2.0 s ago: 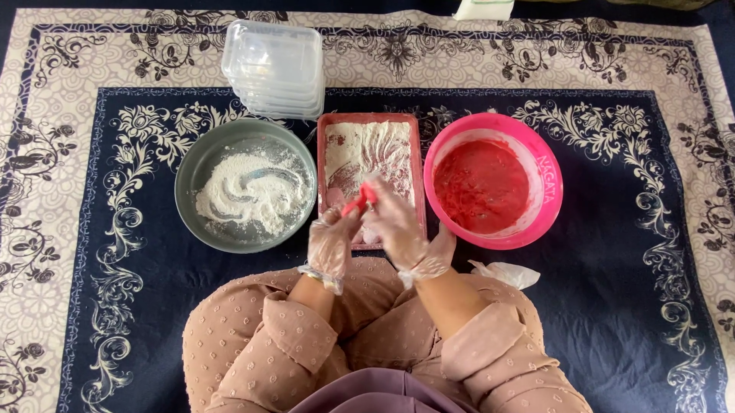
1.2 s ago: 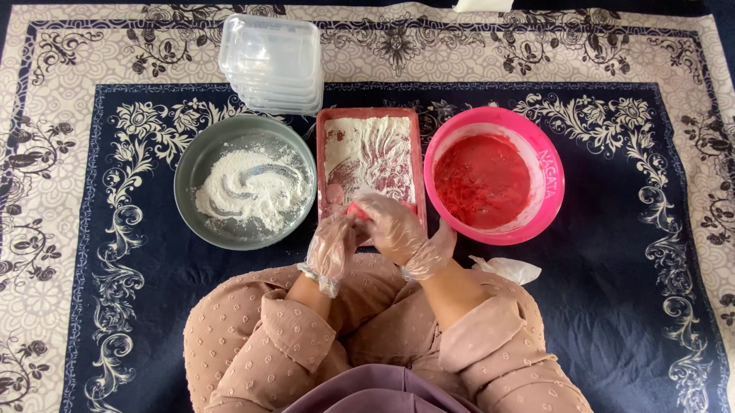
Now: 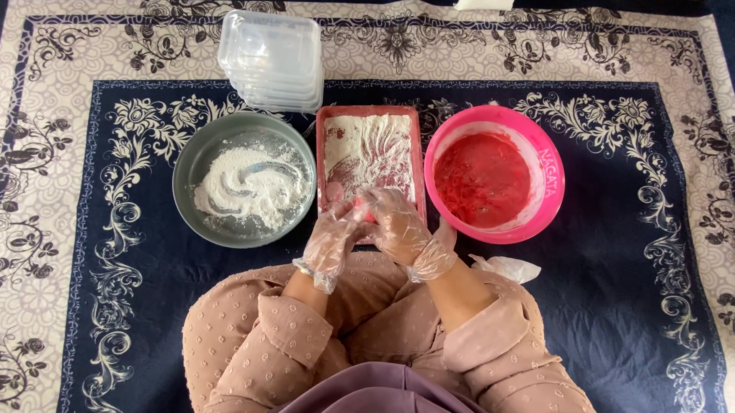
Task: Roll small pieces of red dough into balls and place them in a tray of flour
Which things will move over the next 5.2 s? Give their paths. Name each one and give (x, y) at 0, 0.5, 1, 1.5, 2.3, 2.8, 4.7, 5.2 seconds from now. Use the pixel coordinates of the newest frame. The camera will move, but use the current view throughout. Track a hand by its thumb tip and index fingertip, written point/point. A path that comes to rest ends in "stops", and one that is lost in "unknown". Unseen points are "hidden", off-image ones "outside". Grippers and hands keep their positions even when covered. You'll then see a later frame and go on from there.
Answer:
small piece of red dough: (364, 210) (372, 208) (367, 182) (361, 201) (367, 200) (346, 198) (363, 201) (377, 199)
left hand: (371, 217)/(360, 202) (352, 208)/(351, 205) (342, 194)/(349, 189) (358, 201)/(358, 207) (340, 203)/(339, 199) (355, 199)/(351, 185) (352, 217)/(353, 224) (330, 208)/(340, 203)
right hand: (362, 226)/(360, 200) (383, 205)/(377, 196) (383, 189)/(388, 162) (369, 214)/(361, 178) (392, 190)/(399, 181) (350, 227)/(352, 178) (364, 209)/(367, 179) (359, 216)/(362, 200)

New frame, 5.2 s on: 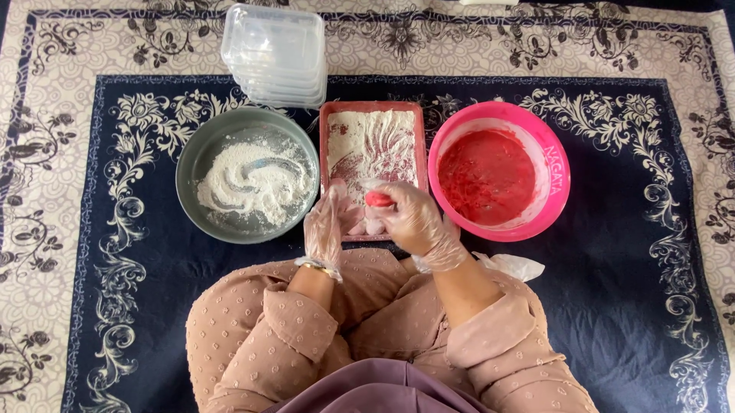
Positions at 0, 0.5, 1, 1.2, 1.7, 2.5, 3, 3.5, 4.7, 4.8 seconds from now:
small piece of red dough: (378, 198) (357, 215) (368, 198) (368, 186) (347, 200) (364, 200) (361, 192) (371, 212) (371, 199) (367, 192)
left hand: (331, 206)/(341, 202) (358, 209)/(355, 211) (341, 197)/(347, 202) (334, 198)/(345, 197) (346, 195)/(350, 191) (332, 201)/(335, 202) (362, 196)/(363, 184) (352, 212)/(356, 209) (338, 199)/(341, 200) (336, 196)/(341, 197)
right hand: (360, 215)/(363, 199) (361, 222)/(351, 196) (394, 191)/(395, 182) (402, 178)/(402, 169) (362, 206)/(354, 188) (388, 196)/(389, 189) (370, 190)/(349, 191) (350, 221)/(346, 198) (400, 188)/(402, 180) (407, 180)/(410, 174)

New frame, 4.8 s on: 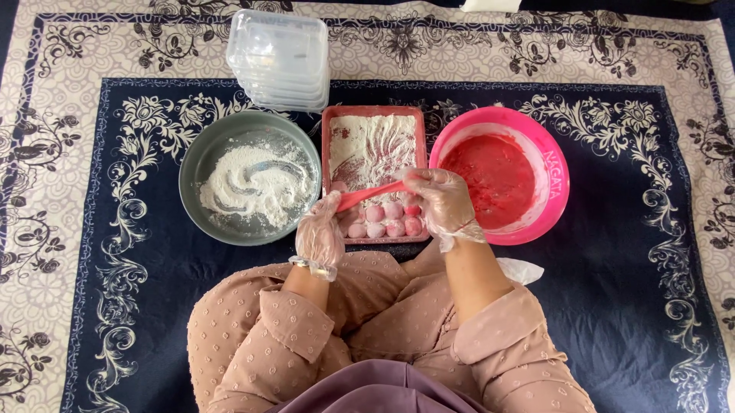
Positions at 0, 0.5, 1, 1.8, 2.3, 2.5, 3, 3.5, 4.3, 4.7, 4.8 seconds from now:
small piece of red dough: (369, 193) (356, 196) (356, 208) (372, 188) (351, 208) (364, 205) (362, 217) (372, 208) (361, 201) stops
left hand: (338, 196)/(343, 198) (351, 202)/(350, 190) (356, 204)/(356, 204) (346, 197)/(346, 198) (351, 201)/(349, 194) (353, 205)/(354, 202) (374, 209)/(374, 213) (352, 206)/(354, 205) (360, 200)/(361, 194) (356, 200)/(359, 203) (359, 202)/(362, 206)
right hand: (409, 180)/(412, 174) (350, 201)/(365, 172) (361, 218)/(349, 195) (398, 180)/(404, 174) (365, 217)/(354, 195) (373, 209)/(364, 184) (370, 219)/(363, 210) (394, 202)/(400, 196) (379, 213)/(380, 177) (355, 214)/(356, 199) (354, 217)/(355, 195)

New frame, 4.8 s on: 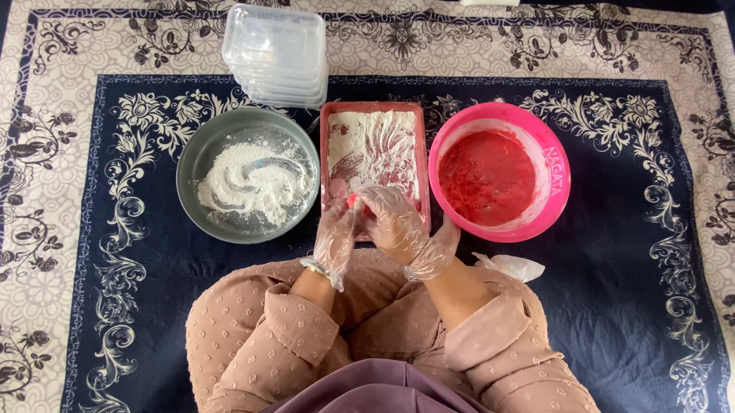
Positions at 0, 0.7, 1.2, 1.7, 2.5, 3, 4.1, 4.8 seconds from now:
small piece of red dough: (356, 204) (368, 195) (358, 207) (361, 206) (371, 209) (376, 184) (373, 207) (357, 193)
left hand: (358, 201)/(361, 205) (324, 202)/(334, 200) (366, 203)/(368, 200) (353, 193)/(347, 183) (361, 214)/(356, 210) (355, 195)/(356, 193) (355, 208)/(354, 207) (346, 220)/(345, 207)
right hand: (353, 216)/(354, 195) (406, 186)/(410, 180) (370, 205)/(362, 179) (373, 208)/(364, 183) (381, 211)/(377, 201) (400, 177)/(401, 170) (384, 206)/(381, 191) (363, 203)/(366, 171)

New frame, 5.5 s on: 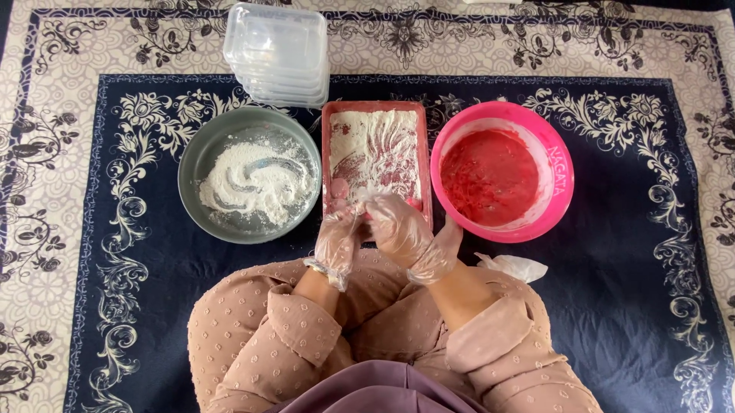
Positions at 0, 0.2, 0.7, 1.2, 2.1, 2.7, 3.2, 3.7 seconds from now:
small piece of red dough: (364, 215) (366, 214) (377, 192) (356, 196) (376, 205) (357, 206) hidden hidden
left hand: (360, 205)/(359, 212) (380, 201)/(369, 213) (345, 193)/(347, 205) (368, 208)/(362, 187) (358, 202)/(361, 196) (359, 206)/(356, 196) (300, 189)/(345, 169) (354, 214)/(363, 212)
right hand: (375, 216)/(371, 204) (373, 219)/(367, 209) (417, 184)/(416, 175) (361, 208)/(355, 183) (380, 211)/(376, 205) (375, 220)/(361, 182) (378, 233)/(346, 245) (324, 265)/(320, 209)

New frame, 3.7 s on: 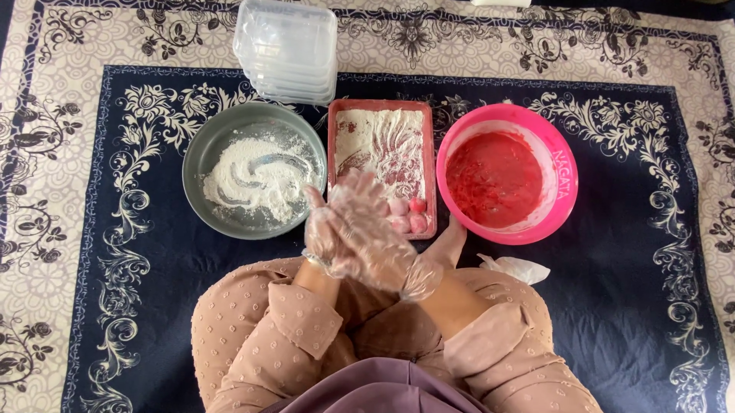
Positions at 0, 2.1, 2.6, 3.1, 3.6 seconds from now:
small piece of red dough: hidden (410, 389) (301, 268) (358, 193) (392, 192)
left hand: (360, 216)/(370, 213) (446, 411)/(440, 391) (304, 265)/(307, 258) (356, 189)/(357, 180) (363, 172)/(387, 169)
right hand: (331, 265)/(329, 210) (452, 371)/(436, 372) (548, 170)/(550, 163) (496, 171)/(505, 168) (378, 200)/(389, 178)

